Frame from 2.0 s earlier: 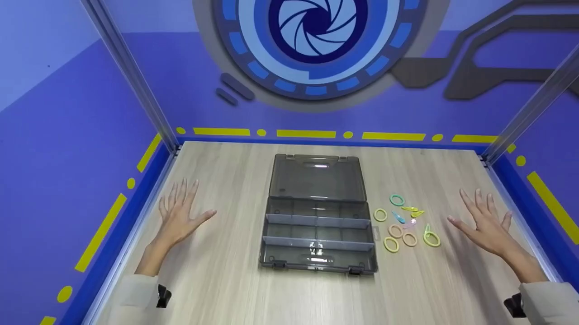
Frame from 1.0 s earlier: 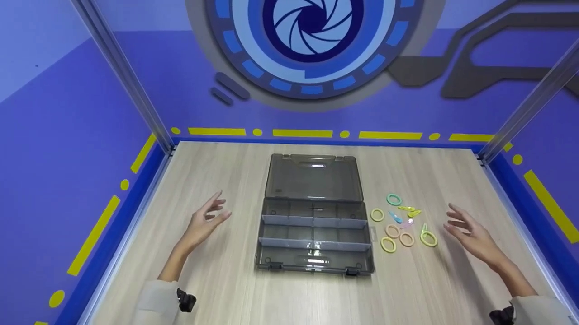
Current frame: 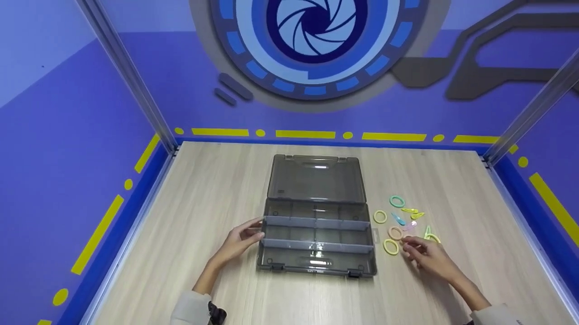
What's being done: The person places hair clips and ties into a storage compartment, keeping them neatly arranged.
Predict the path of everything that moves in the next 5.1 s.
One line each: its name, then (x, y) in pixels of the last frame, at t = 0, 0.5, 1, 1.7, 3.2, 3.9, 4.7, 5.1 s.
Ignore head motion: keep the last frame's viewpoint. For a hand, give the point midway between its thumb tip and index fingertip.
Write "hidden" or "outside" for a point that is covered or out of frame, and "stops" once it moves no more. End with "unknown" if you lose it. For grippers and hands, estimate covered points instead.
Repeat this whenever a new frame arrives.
yellow hair tie: (391, 246) (391, 246) (391, 247) (392, 249) (361, 210) (326, 201) (293, 210) (280, 212)
right hand: (404, 245) (400, 246) (398, 248) (398, 248) (368, 208) (333, 202) (300, 210) (288, 212)

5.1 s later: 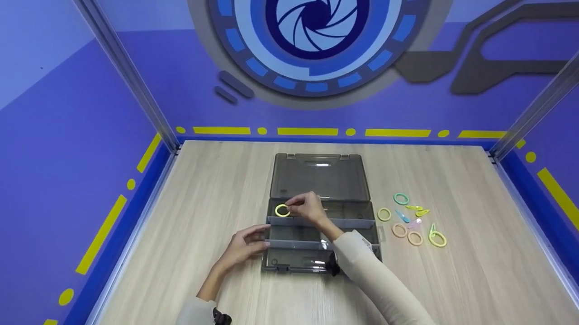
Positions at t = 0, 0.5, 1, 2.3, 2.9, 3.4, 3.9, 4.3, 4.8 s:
right hand: (291, 211) (292, 214) (293, 212) (357, 202) (404, 215) (433, 223) (444, 234) (441, 238) (441, 238)

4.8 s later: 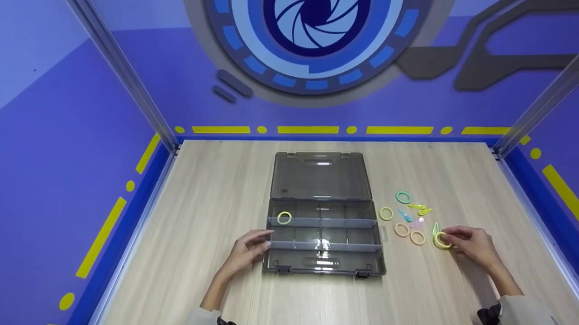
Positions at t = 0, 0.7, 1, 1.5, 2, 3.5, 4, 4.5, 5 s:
yellow hair tie: (442, 240) (437, 229) (429, 225) (399, 215) (366, 207) (309, 212) (303, 210) (299, 215) (299, 218)
right hand: (444, 238) (441, 228) (433, 222) (403, 211) (372, 204) (315, 212) stops

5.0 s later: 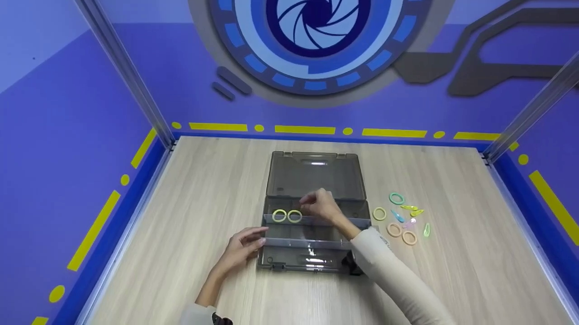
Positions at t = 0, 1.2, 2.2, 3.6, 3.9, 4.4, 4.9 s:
green hair tie: (396, 199) (396, 199) (397, 197) (403, 202) (402, 200) (387, 204) (367, 200)
right hand: (306, 208) (406, 194) (405, 199) (413, 200) (409, 199) (394, 202) (374, 199)

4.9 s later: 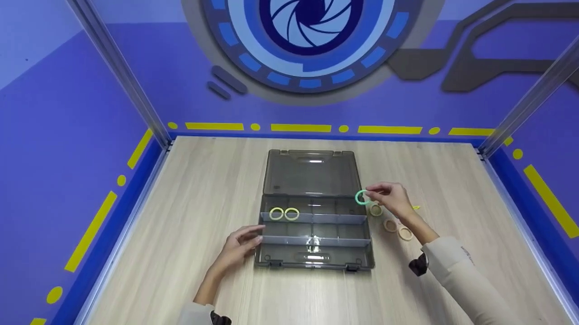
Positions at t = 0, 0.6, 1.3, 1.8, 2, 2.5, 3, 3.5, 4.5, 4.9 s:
green hair tie: (363, 197) (331, 196) (310, 211) (306, 214) stops
right hand: (370, 195) (338, 196) (318, 209) (314, 211) (313, 211) (310, 211) (332, 198) (378, 194) (392, 225) (395, 220)

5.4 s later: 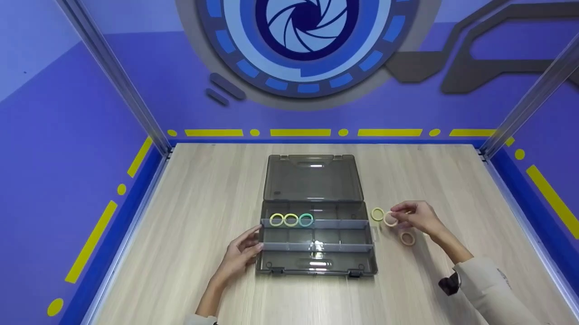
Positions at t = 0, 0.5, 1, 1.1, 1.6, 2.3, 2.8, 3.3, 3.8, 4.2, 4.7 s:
peach hair tie: (391, 218) (369, 205) (346, 206) (342, 206) (328, 212) (320, 219) stops
right hand: (394, 216) (374, 203) (352, 204) (349, 205) (335, 211) (328, 218) (337, 215) (380, 198) (387, 213) (383, 216) (388, 217)

